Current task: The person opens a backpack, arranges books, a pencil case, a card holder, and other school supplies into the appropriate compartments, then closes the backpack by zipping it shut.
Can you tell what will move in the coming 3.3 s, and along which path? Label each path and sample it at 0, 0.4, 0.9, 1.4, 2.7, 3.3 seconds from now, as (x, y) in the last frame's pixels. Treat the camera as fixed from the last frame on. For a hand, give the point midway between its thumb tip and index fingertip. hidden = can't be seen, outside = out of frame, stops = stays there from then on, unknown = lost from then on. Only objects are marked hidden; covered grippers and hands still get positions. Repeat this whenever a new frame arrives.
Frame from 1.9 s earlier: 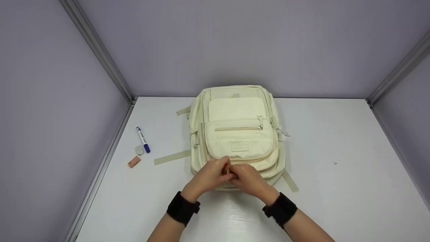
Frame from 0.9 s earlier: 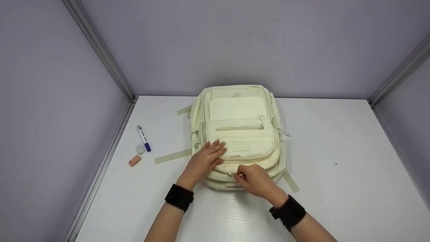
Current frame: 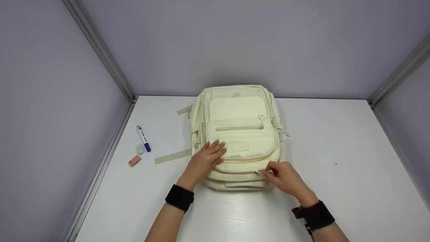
right hand: (263, 173) (274, 169) (284, 164) (281, 164) (287, 139) (279, 147)

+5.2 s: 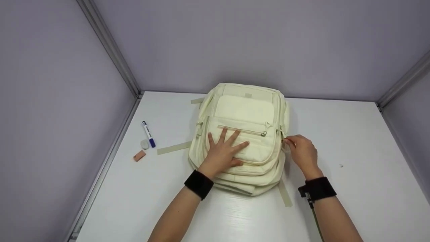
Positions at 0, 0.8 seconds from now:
right hand: (284, 139) (283, 124)

